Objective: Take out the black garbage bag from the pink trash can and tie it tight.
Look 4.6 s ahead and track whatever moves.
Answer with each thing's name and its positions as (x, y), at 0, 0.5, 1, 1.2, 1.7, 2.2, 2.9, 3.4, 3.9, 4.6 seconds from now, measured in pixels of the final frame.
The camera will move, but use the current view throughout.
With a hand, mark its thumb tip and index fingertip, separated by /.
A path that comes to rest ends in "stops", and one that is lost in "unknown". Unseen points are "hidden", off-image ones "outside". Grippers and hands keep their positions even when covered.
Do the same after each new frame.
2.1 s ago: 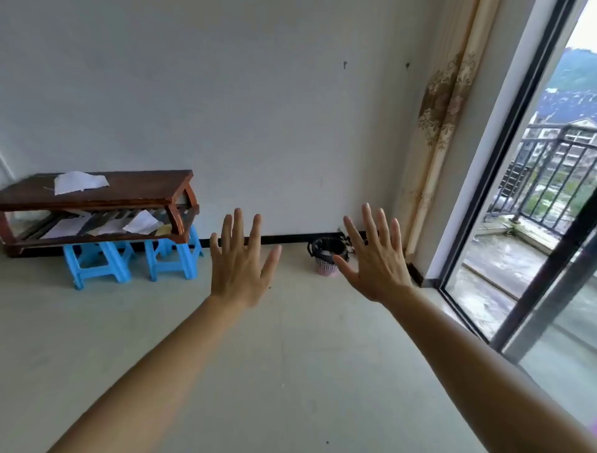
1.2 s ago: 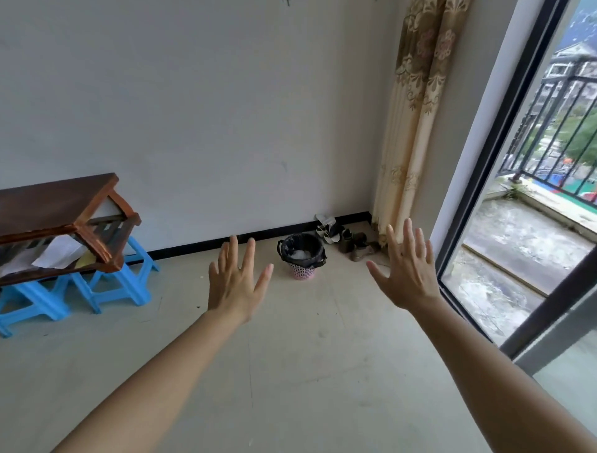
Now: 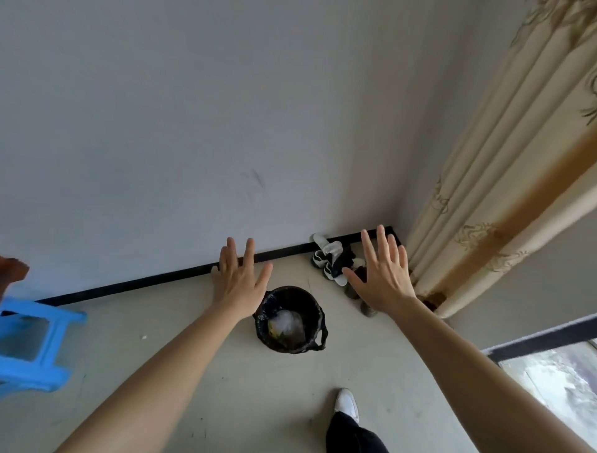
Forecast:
black garbage bag: (290, 320) (290, 320) (290, 320) (290, 314) (290, 311) (285, 301) (284, 313) (289, 311) (275, 309) (143, 313)
left hand: (268, 261)/(248, 237) (268, 275)/(257, 270) (249, 306)/(254, 317) (258, 300)/(262, 309) (301, 324)/(297, 325) (253, 291)/(253, 295) (267, 326)/(252, 323) (279, 307)/(265, 299) (244, 284)/(243, 294) (80, 290)/(84, 295)
right hand: (345, 267)/(367, 231) (313, 277)/(327, 261) (311, 329)/(320, 335) (314, 331)/(315, 333) (311, 327)/(318, 327) (320, 287)/(321, 287) (304, 319)/(327, 309) (294, 319)/(312, 308) (296, 288)/(300, 290) (174, 265)/(183, 280)

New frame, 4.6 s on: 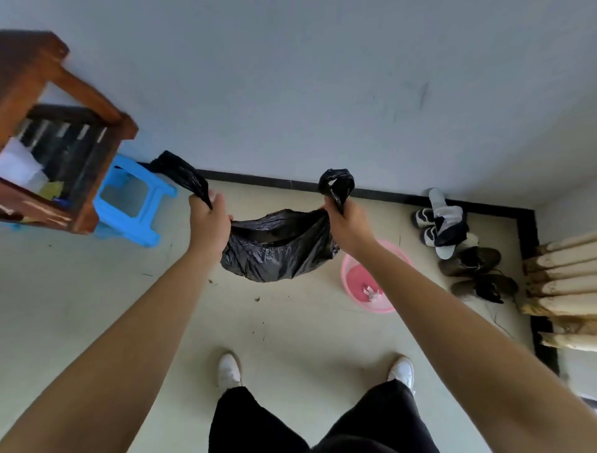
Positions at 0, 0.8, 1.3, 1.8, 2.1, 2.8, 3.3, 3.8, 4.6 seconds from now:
black garbage bag: (278, 245) (279, 270) (290, 281) (289, 272) (289, 278) (290, 277) (291, 273) stops
left hand: (215, 192)/(217, 198) (250, 237)/(257, 241) (288, 257)/(289, 250) (280, 245)/(273, 242) (288, 256)/(280, 258) (288, 249)/(288, 257) (284, 246)/(285, 244) (285, 252)/(288, 252) (278, 239)/(287, 240)
right hand: (326, 196)/(329, 219) (296, 234)/(300, 250) (292, 261)/(297, 265) (300, 251)/(302, 258) (293, 260)/(297, 266) (292, 242)/(292, 243) (298, 263)/(295, 258) (294, 255)/(293, 256) (299, 238)/(295, 238)

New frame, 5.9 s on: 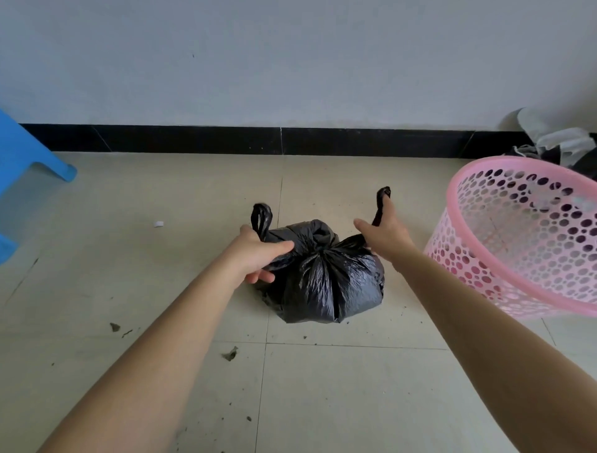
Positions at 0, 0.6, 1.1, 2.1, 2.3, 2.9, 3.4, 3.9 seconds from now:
black garbage bag: (324, 273) (323, 270) (313, 271) (314, 274) (317, 277) (307, 268) (304, 264) (298, 262)
left hand: (294, 242)/(261, 240) (295, 222)/(289, 247) (277, 213)/(274, 221) (284, 209)/(280, 222) (291, 217)/(306, 227) (268, 205)/(279, 226) (295, 230)/(260, 227) (288, 236)/(267, 221)
right hand: (356, 220)/(381, 193) (338, 224)/(338, 239) (315, 224)/(314, 227) (307, 236)/(305, 234) (311, 198)/(309, 206) (351, 187)/(354, 186) (349, 202)/(348, 207) (309, 240)/(292, 222)

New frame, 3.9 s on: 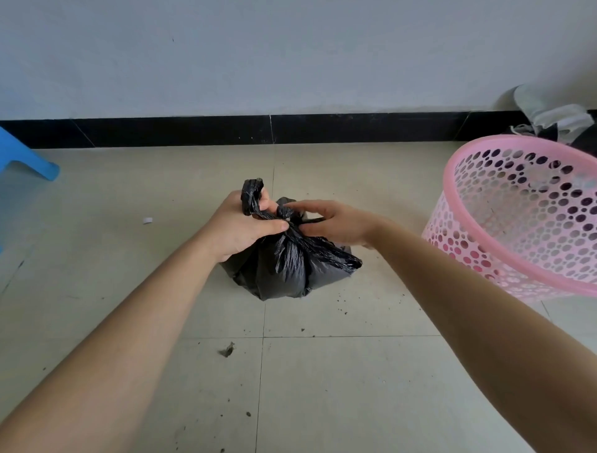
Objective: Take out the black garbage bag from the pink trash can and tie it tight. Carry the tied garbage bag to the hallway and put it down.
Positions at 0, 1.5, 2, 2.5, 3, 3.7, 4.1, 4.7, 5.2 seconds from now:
black garbage bag: (291, 253) (295, 269) (297, 274) (304, 271) (300, 268) (287, 270) hidden hidden hidden
left hand: (280, 227)/(256, 211) (271, 221)/(262, 206) (277, 229)/(271, 216) (256, 212)/(264, 225) (274, 255)/(252, 263) (218, 278)/(213, 240) unknown
right hand: (301, 231)/(283, 212) (299, 226)/(297, 225) (292, 224)/(289, 226) (349, 226)/(338, 219) (324, 253)/(338, 238) (335, 251)/(335, 232) unknown

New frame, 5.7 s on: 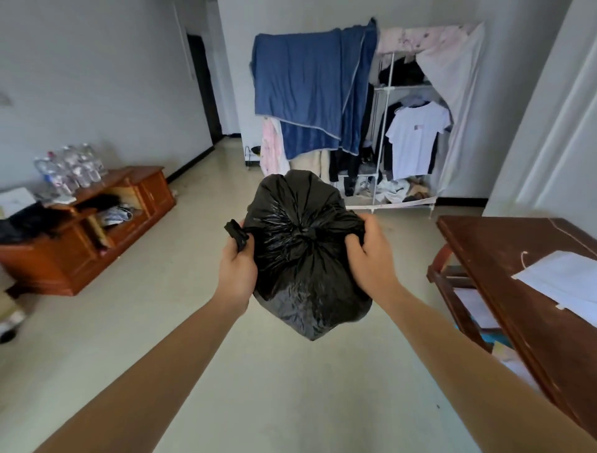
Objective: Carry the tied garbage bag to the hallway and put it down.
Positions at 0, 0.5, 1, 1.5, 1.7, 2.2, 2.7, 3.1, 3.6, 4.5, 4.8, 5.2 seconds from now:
black garbage bag: (304, 250) (223, 167) (201, 131) (202, 112) (192, 114) (185, 108) (188, 100) (176, 100) (182, 100) (185, 93) (192, 93) (199, 90)
left hand: (251, 233)/(256, 215) (187, 159)/(194, 155) (177, 127)/(182, 124) (185, 108)/(188, 105) (175, 110)/(177, 108) (172, 106)/(174, 106) (177, 98)/(178, 96) (168, 97)/(168, 96) (178, 100)/(177, 98) (182, 93)/(180, 91) (190, 94)/(189, 91) (197, 91)/(196, 89)
right hand: (350, 234)/(350, 219) (248, 154)/(247, 148) (219, 124)/(219, 119) (214, 108)/(214, 105) (203, 110)/(202, 107) (194, 104)/(194, 103) (195, 96)/(195, 95) (183, 98)/(183, 97) (189, 100)/(189, 99) (190, 93)/(190, 92) (196, 94)/(198, 93) (202, 91)/(204, 90)

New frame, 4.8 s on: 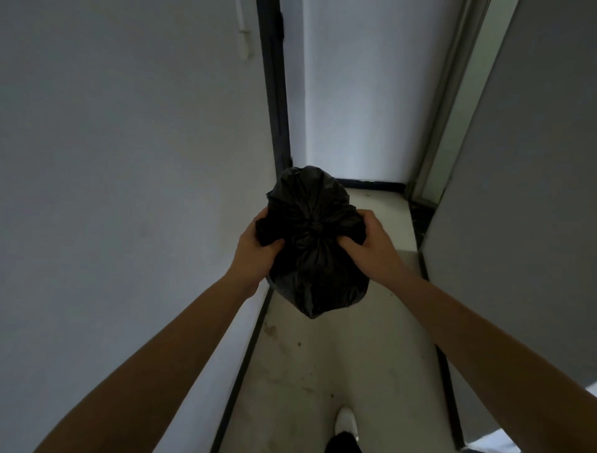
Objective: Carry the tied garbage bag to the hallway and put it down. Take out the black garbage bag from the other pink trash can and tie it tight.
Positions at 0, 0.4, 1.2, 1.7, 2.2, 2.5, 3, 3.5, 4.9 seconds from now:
black garbage bag: (312, 241) (317, 149) (297, 193) (295, 244) (294, 244) (294, 244) hidden hidden hidden
left hand: (287, 239)/(277, 204) (301, 154)/(292, 136) (286, 192)/(289, 189) (284, 243)/(286, 243) (280, 249)/(280, 252) (294, 197)/(291, 193) (330, 55)/(330, 43) (453, 64)/(468, 46) unknown
right hand: (337, 234)/(347, 216) (330, 152)/(338, 140) (307, 196)/(308, 194) (304, 244)/(304, 244) (304, 252)/(305, 252) (314, 197)/(317, 192) (364, 58)/(373, 41) (495, 78)/(532, 47) unknown

